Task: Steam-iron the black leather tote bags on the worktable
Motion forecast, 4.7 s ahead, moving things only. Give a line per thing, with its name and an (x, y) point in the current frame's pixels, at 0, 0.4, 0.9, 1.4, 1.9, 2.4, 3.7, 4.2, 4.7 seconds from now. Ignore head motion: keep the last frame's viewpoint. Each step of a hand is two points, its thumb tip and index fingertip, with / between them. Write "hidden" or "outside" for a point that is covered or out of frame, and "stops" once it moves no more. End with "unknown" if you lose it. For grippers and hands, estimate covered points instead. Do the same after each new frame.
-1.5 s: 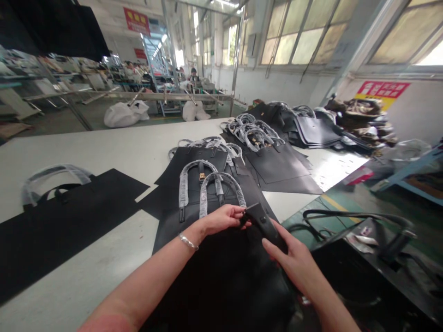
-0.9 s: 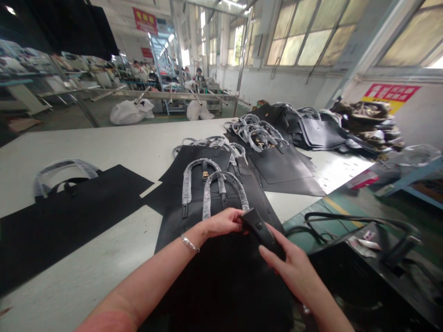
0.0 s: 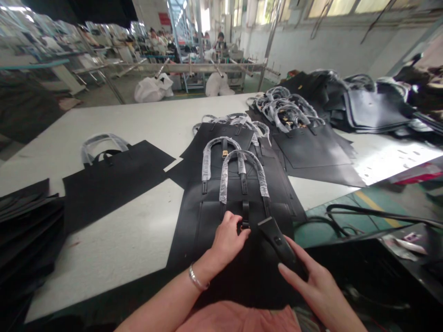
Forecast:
black handheld electric trimmer: (282, 247) (280, 250) (284, 237) (282, 244) (282, 247) (280, 237) (254, 233) (280, 215) (325, 238)
black leather tote panel with wrapped handle: (246, 263) (244, 262) (246, 262) (246, 260) (247, 260) (248, 263) (231, 252) (206, 233) (219, 231)
left hand: (247, 231)/(244, 223) (251, 229)/(251, 226) (248, 229)/(251, 223) (245, 218)/(254, 222) (264, 239)/(259, 229) (262, 243)/(255, 225) (213, 210)/(213, 204) (161, 171)/(182, 173) (244, 170)/(243, 177)
right hand: (281, 262)/(282, 238) (280, 266)/(277, 239) (286, 250)/(282, 227) (283, 261)/(279, 233) (286, 264)/(282, 236) (281, 255)/(279, 231) (254, 248)/(253, 222) (280, 231)/(278, 206) (323, 250)/(320, 226)

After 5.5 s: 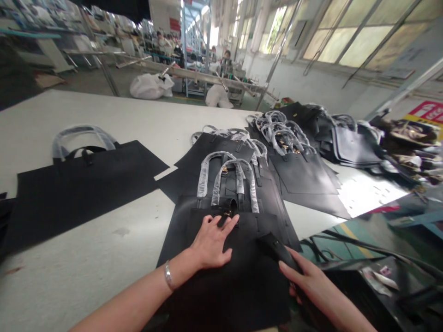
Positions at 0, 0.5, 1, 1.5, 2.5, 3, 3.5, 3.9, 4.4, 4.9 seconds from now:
black handheld electric trimmer: (280, 254) (270, 221) (244, 226) (230, 237) (197, 223) (238, 234) (277, 245) (260, 220) (266, 218) (272, 215)
black leather tote panel with wrapped handle: (232, 272) (230, 271) (229, 269) (231, 274) (236, 240) (227, 216) (136, 210) (108, 203) stops
left hand: (232, 249)/(239, 216) (234, 248)/(234, 209) (236, 250)/(228, 220) (220, 264)/(224, 254) (223, 269)/(217, 270) (223, 230)/(210, 209) (121, 151)/(109, 142) (226, 245)/(231, 224) (227, 242)/(231, 225) (236, 210)/(238, 212)
right hand: (279, 262)/(278, 249) (267, 230)/(269, 216) (242, 230)/(241, 217) (233, 245)/(230, 228) (194, 230)/(195, 212) unknown

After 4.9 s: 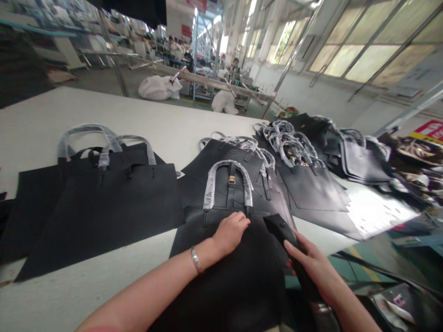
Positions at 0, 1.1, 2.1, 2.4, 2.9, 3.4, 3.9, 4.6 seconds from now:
black handheld electric trimmer: (285, 236) (277, 253) (269, 240) (260, 232) (218, 242) (205, 235) (199, 227) (224, 251)
left hand: (246, 227)/(247, 228) (244, 226)/(246, 229) (227, 274)/(235, 251) (240, 281)/(243, 255) unknown
right hand: (284, 240)/(284, 228) (277, 263)/(276, 243) (268, 241)/(267, 229) (256, 237)/(256, 221) (217, 250)/(214, 231) (203, 243)/(200, 231) (198, 233)/(200, 216) (224, 262)/(223, 237)

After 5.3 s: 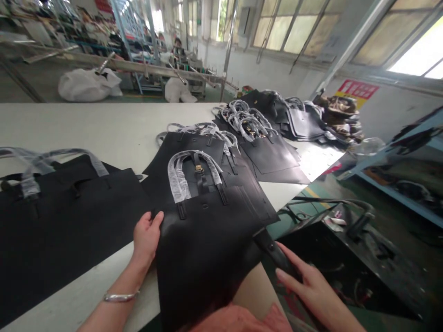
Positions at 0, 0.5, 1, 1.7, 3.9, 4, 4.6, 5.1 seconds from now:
black handheld electric trimmer: (278, 256) (294, 262) (303, 254) (247, 236) (179, 246) (171, 248) (227, 208) (231, 228)
black leather tote panel with wrapped handle: (208, 254) (201, 249) (190, 275) (209, 270) hidden (203, 268) (193, 266) (197, 261)
left hand: (165, 212)/(162, 217) (137, 220)/(135, 223) (187, 173)/(184, 175) (215, 238)/(211, 226) unknown
right hand: (279, 268)/(277, 245) (294, 269)/(291, 251) (304, 259)/(300, 242) (248, 243)/(242, 227) (181, 258)/(174, 238) (169, 257)/(164, 238) (224, 217)/(226, 197) (231, 240)/(228, 216)

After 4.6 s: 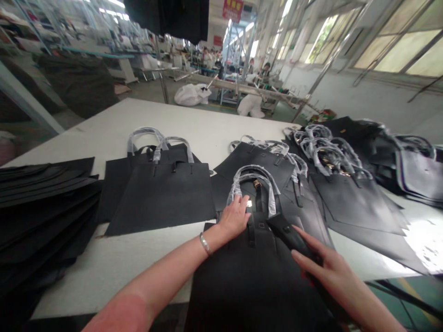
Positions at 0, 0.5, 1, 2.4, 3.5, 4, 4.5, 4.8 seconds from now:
black handheld electric trimmer: (294, 242) (295, 267) (282, 259) (301, 282) (297, 280) (290, 264) (285, 252) (283, 245)
black leather tote panel with wrapped handle: (249, 281) (242, 272) (242, 285) (250, 304) (250, 301) (233, 256) (153, 189) (153, 189)
left hand: (248, 216)/(248, 203) (243, 201)/(248, 197) (244, 222)/(241, 231) (273, 279)/(257, 265) (244, 256)/(246, 244) (231, 227)/(223, 209) (239, 219)/(244, 206) (255, 258)/(263, 249)
right hand: (292, 251)/(291, 228) (296, 282)/(290, 251) (289, 282)/(281, 247) (312, 306)/(302, 269) (302, 304)/(294, 266) unknown

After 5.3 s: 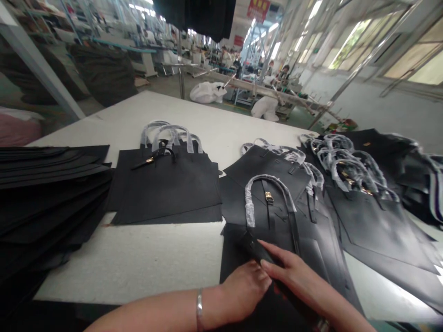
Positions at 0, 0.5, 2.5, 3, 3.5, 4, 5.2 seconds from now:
black handheld electric trimmer: (259, 253) (295, 230) hidden hidden hidden (307, 320) (368, 272)
black leather tote panel with wrapped handle: (270, 286) (270, 286) hidden hidden hidden (275, 327) (279, 307)
left hand: (266, 294)/(272, 287) (268, 293)/(276, 272) unknown
right hand: (263, 261)/(257, 243) (292, 232)/(288, 218) unknown

